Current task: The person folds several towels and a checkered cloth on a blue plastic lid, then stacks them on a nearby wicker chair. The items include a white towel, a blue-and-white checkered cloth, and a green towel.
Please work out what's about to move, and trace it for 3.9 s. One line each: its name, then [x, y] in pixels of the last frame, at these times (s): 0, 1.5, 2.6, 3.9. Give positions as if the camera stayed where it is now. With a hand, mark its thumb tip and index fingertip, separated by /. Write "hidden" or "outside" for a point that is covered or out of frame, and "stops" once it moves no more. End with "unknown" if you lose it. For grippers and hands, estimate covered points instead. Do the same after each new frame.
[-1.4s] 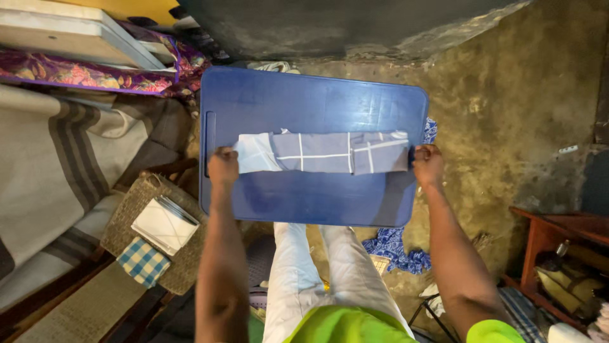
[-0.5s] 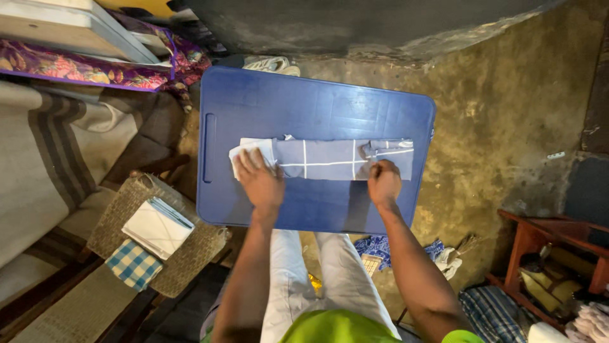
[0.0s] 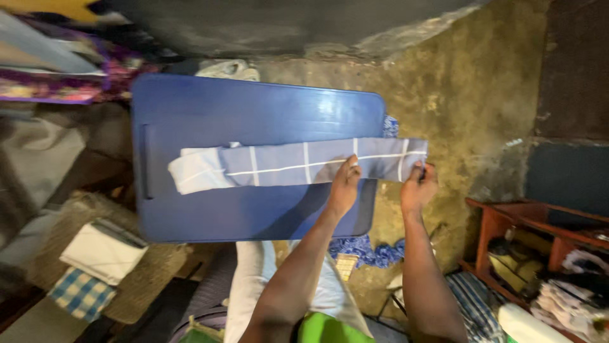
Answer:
gray-blue towel with white grid lines: [303, 164] [288, 160] [252, 161] [212, 155]
left hand: [359, 170]/[355, 155] [356, 180]/[349, 157] [294, 175]/[281, 152] [211, 166]/[199, 150]
right hand: [417, 161]/[416, 163] [368, 153]/[378, 149] [302, 167]/[314, 147] [218, 167]/[219, 142]

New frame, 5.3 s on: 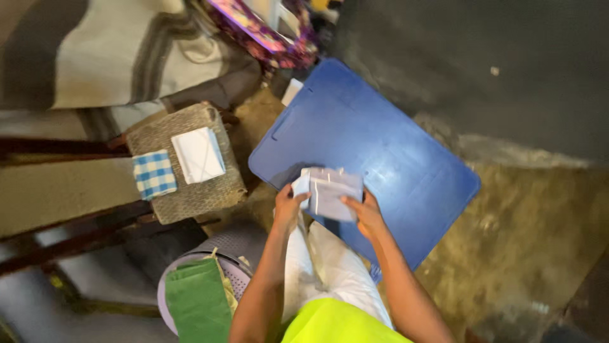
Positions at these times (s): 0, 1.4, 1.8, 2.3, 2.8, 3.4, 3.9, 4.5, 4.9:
gray-blue towel with white grid lines: [329, 193] [357, 195] [357, 198] [360, 199] [367, 198] [362, 193] [342, 202] [254, 199] [189, 174]
left hand: [309, 194]/[304, 187] [328, 193]/[326, 186] [339, 195]/[337, 185] [350, 199]/[350, 184] [333, 187]/[337, 186] [347, 194]/[339, 188] [336, 203]/[336, 198] [235, 205]/[242, 199] [192, 190]/[190, 181]
right hand: [343, 200]/[347, 183] [335, 199]/[350, 193] [355, 209]/[357, 207] [364, 210]/[366, 208] [347, 198]/[355, 191] [352, 188]/[364, 172] [360, 193]/[372, 180] [273, 185]/[271, 179] [204, 151]/[205, 145]

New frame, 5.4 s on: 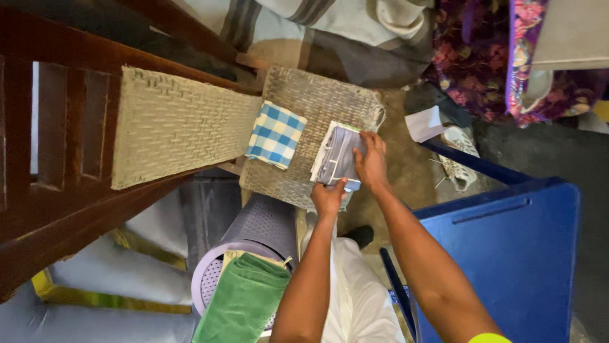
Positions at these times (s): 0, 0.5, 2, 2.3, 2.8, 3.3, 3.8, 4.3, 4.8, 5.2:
gray-blue towel with white grid lines: [341, 158] [364, 156] stops
blue-and-white checkered cloth: [276, 134] [281, 130] outside outside outside outside outside outside outside outside
left hand: [341, 179]/[335, 177] [292, 161]/[281, 136] outside outside outside outside outside outside outside outside
right hand: [356, 149]/[363, 130] [317, 159]/[337, 132] outside outside outside outside outside outside outside outside

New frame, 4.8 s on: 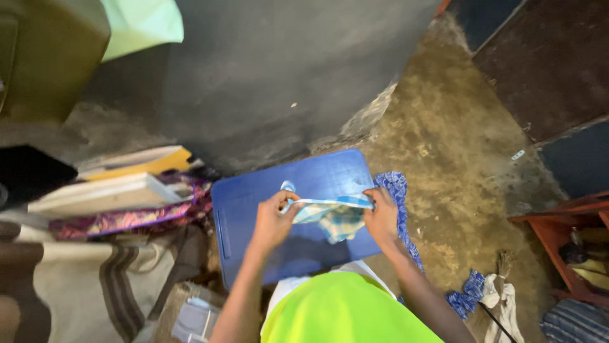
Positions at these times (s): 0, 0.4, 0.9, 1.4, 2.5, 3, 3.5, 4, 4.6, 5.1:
blue-and-white checkered cloth: [331, 213] [306, 220] [315, 194] [308, 193] [314, 233] [317, 223] [313, 222] [313, 223] [315, 217] [318, 217]
left hand: [303, 205]/[298, 202] [260, 227]/[263, 220] [218, 206]/[218, 193] [222, 245]/[226, 229] [247, 292]/[245, 290] [240, 269]/[239, 267] [239, 224]/[236, 224] [239, 220]/[233, 221] [316, 233]/[300, 222] [375, 218]/[367, 200]
right hand: [368, 205]/[365, 192] [389, 197]/[389, 190] [394, 178]/[393, 164] [397, 193]/[396, 188] [385, 252]/[385, 247] [396, 227]/[394, 228] [382, 199]/[383, 203] [381, 198]/[384, 200] [378, 225]/[389, 224] [384, 223]/[391, 226]

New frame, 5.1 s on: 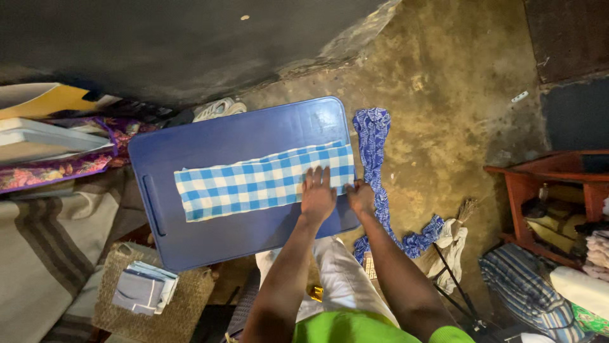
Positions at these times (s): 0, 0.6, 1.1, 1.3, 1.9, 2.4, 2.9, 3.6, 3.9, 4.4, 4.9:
blue-and-white checkered cloth: [266, 182] [264, 182] [262, 185] [262, 185] [264, 185] [211, 196] [210, 201] [203, 201] [203, 200] [217, 198] [239, 204]
left hand: [334, 189]/[326, 167] [337, 150]/[333, 145] [330, 147]/[326, 141] [342, 153]/[332, 148] [342, 158]/[340, 154] [233, 189]/[230, 178] [173, 201]/[172, 190] [201, 212]/[184, 194] [200, 213]/[184, 195] [217, 224]/[197, 210] [274, 208]/[266, 197]
right hand: [346, 185]/[353, 188] [347, 192]/[351, 188] [351, 185]/[356, 191] [352, 185]/[356, 187] [342, 187]/[343, 188] [246, 219]/[248, 210] [189, 236]/[185, 229] [212, 211]/[221, 181] [212, 209]/[224, 179] [258, 206]/[264, 201] [281, 217]/[275, 212]

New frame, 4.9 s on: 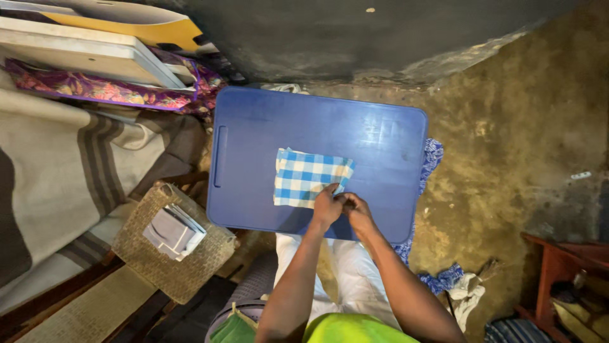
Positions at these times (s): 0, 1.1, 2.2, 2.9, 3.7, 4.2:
blue-and-white checkered cloth: [311, 178] [300, 180] [300, 181] [314, 189] [315, 202] [263, 243]
left hand: [343, 194]/[336, 182] [282, 191]/[282, 185] [301, 187]/[298, 166] [307, 193]/[294, 190] [312, 208]/[311, 203] [254, 256]/[256, 239]
right hand: [342, 205]/[338, 199] [306, 163]/[308, 159] [301, 189]/[310, 165] [360, 227]/[376, 202] [343, 199]/[341, 197] [265, 212]/[261, 214]

